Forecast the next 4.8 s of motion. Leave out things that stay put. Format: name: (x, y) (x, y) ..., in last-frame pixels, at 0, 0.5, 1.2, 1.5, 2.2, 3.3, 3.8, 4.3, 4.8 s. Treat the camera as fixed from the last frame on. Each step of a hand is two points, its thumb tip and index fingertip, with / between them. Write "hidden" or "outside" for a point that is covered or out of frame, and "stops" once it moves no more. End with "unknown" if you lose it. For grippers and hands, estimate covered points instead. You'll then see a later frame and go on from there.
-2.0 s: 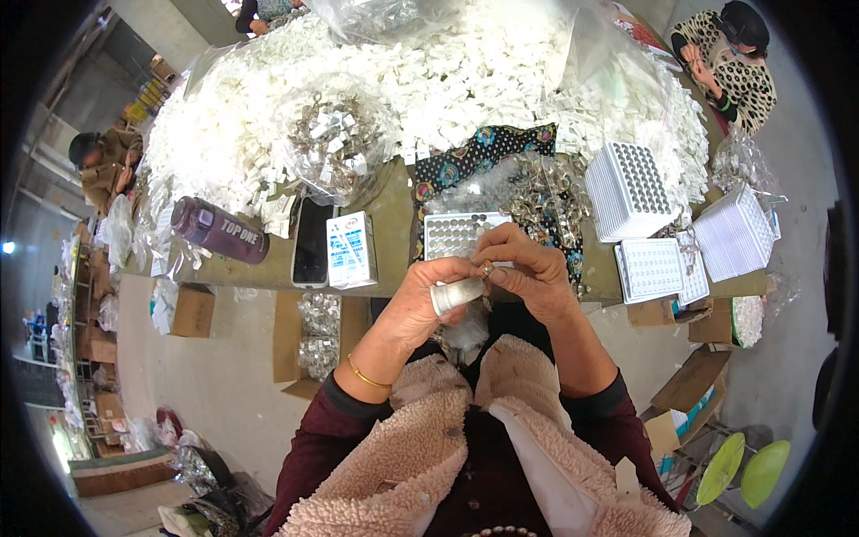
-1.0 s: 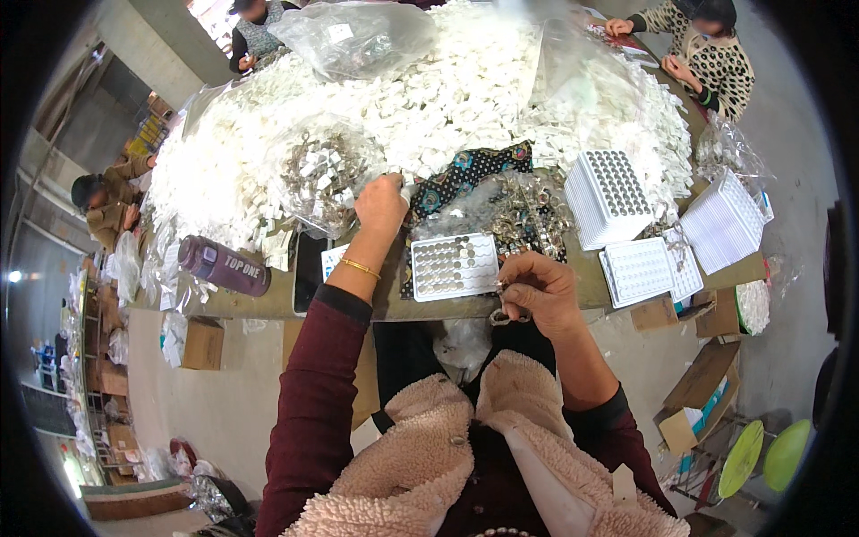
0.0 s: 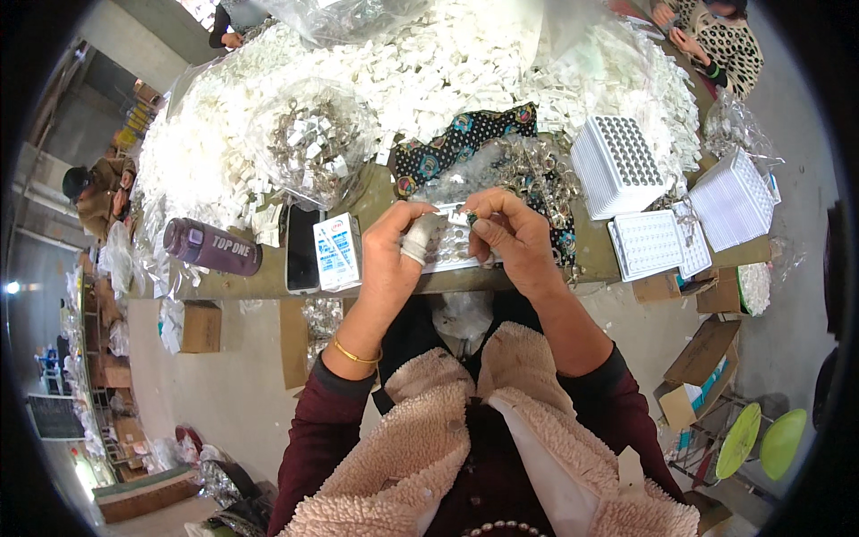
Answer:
metal keychain with clasp: (476, 235) (473, 248) (466, 271) (457, 253) (453, 252) (483, 408) (489, 402) (489, 330) (488, 279)
white hinged plastic casing: (446, 213) (434, 229) (445, 232) (445, 237) (438, 239) hidden hidden hidden (469, 255)
left hand: (430, 221)/(433, 211) (439, 244)/(442, 239) (447, 253)/(442, 242) (449, 256)/(447, 239) (440, 257)/(458, 235) (481, 512)/(490, 512) (504, 514)/(501, 526) (559, 485)/(501, 509) (473, 282)/(488, 255)
right hand: (478, 221)/(478, 214) (467, 242)/(470, 237) (462, 254)/(459, 248) (462, 256)/(457, 245) (474, 258)/(481, 259) (560, 527)/(534, 496) (620, 501)/(575, 498) (597, 517)/(567, 496) (494, 279)/(511, 254)

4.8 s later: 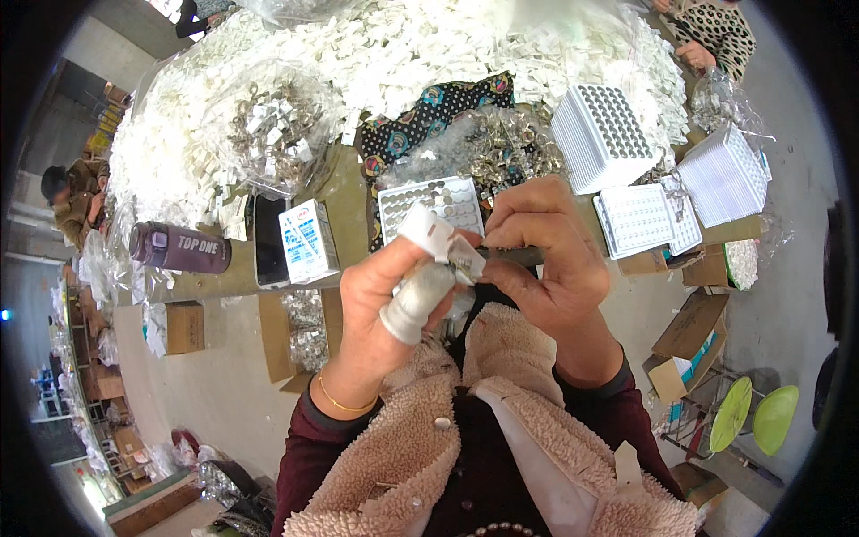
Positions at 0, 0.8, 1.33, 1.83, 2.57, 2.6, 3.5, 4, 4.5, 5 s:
metal keychain with clasp: (463, 268) (419, 262) hidden hidden (410, 236) (409, 237) hidden hidden (422, 261) (418, 259)
white hinged plastic casing: (440, 242) (419, 247) (400, 238) (396, 235) (407, 221) (408, 221) (418, 240) (410, 235) (408, 223) (408, 225)
silver button battery: hidden hidden hidden hidden hidden hidden hidden (444, 201) (414, 229) hidden
left hand: (445, 274)/(463, 240) (428, 272)/(429, 248) (401, 260)/(413, 254) (396, 255)/(408, 250) (410, 246)/(419, 239) (412, 246)/(420, 240) (418, 259)/(428, 261) (408, 252)/(423, 248) (413, 249)/(420, 236) (410, 252)/(417, 234)
right hand: (471, 267)/(489, 239) (435, 274)/(431, 264) (449, 179)/(448, 178) (450, 182)/(439, 177) (425, 234)/(419, 224) (425, 234)/(419, 223) (454, 188)/(455, 184) (449, 190)/(453, 187) (426, 227)/(425, 216) (423, 234)/(421, 226)

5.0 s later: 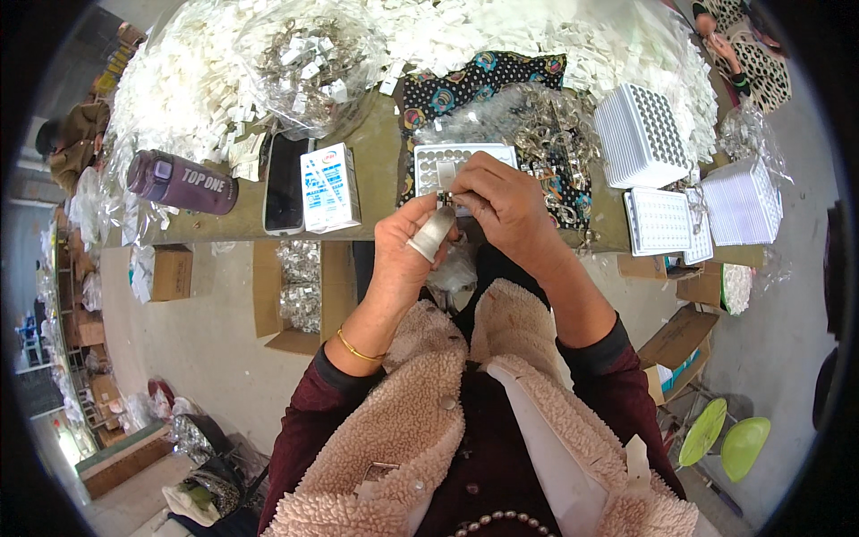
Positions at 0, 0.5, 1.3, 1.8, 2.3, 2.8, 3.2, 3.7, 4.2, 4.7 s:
metal keychain with clasp: (450, 222) (447, 232) (465, 240) (468, 245) (455, 220) (445, 221) (443, 207) (453, 198) (438, 246) (438, 236)
white hinged plastic casing: (446, 184) (447, 193) (450, 204) (452, 203) (437, 198) (435, 198) (435, 187) (441, 174) (444, 149) (455, 140)
left hand: (444, 213)/(451, 196) (445, 215)/(452, 209) (429, 206)/(450, 210) (433, 212)/(450, 219) (413, 199)/(436, 200) (414, 205)/(428, 201) (414, 193)/(430, 185) (421, 181)/(441, 172) (429, 158)/(442, 139) (436, 143)/(456, 126)
right hand: (461, 196)/(461, 187) (468, 193)/(466, 184) (457, 216)/(450, 196) (453, 209)/(457, 193) (481, 133)/(483, 131) (482, 119)/(488, 121) (480, 110)/(481, 106) (482, 104)/(483, 111) (477, 103)/(475, 108) (482, 109)/(478, 108)

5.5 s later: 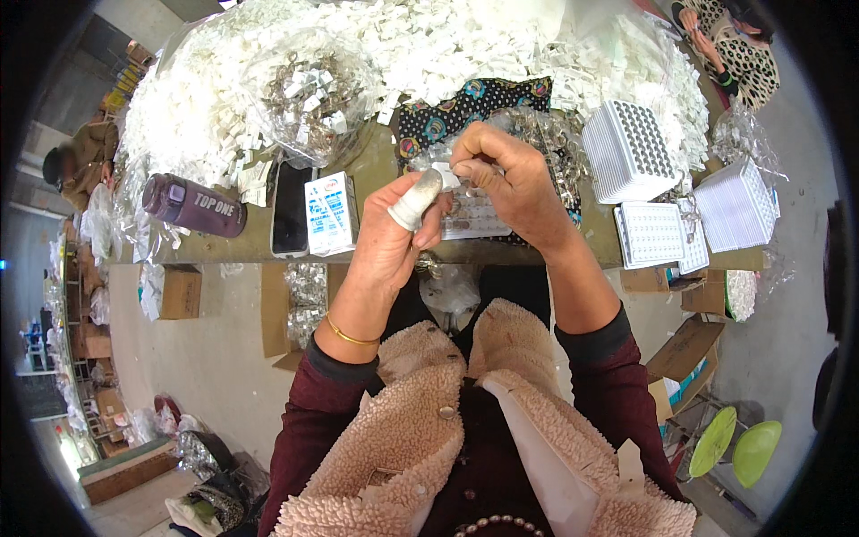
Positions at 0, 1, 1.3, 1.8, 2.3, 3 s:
metal keychain with clasp: (427, 262) (423, 265) (422, 273) (430, 277) (428, 285) (435, 284)
white hinged plastic casing: (446, 176) (440, 178) (444, 183) (442, 191) (444, 211) (420, 231)
left hand: (429, 177)/(450, 186) (432, 184)/(437, 171) (427, 189)/(446, 183) (429, 192)/(450, 210) (428, 205)/(444, 226) (401, 197)/(431, 223)
right hand: (458, 165)/(466, 165) (461, 164)/(462, 158) (459, 172)/(462, 169) (456, 187)/(459, 181) (455, 210)/(462, 201) (538, 196)/(529, 185)

